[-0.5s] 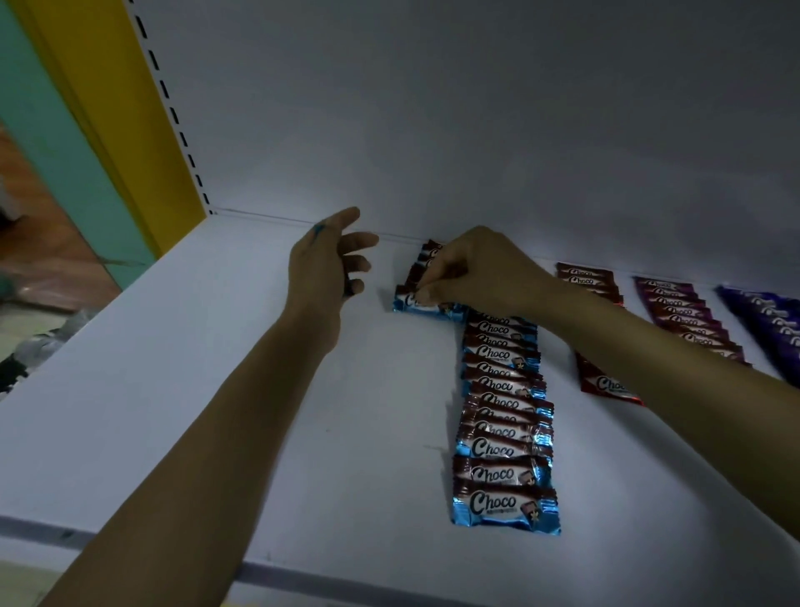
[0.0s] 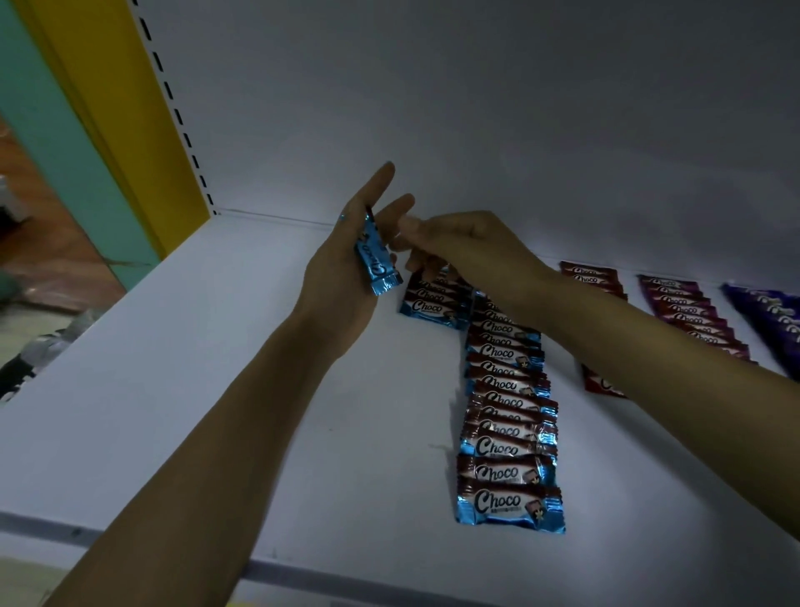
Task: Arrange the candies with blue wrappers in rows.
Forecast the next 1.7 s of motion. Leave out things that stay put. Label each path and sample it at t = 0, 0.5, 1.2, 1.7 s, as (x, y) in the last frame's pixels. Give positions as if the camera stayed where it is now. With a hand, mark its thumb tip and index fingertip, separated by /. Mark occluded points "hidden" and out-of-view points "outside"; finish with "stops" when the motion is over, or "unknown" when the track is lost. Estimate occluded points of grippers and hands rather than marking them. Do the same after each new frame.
blue and brown Choco candy bar: (375, 254) (448, 247) (428, 284) (430, 224)
left hand: (353, 202)/(389, 172) (387, 213)/(394, 201) (378, 219)/(388, 216) (413, 233)/(415, 229)
right hand: (404, 227)/(392, 247) (445, 239)/(445, 220) (440, 277)/(429, 245) (447, 223)/(451, 195)

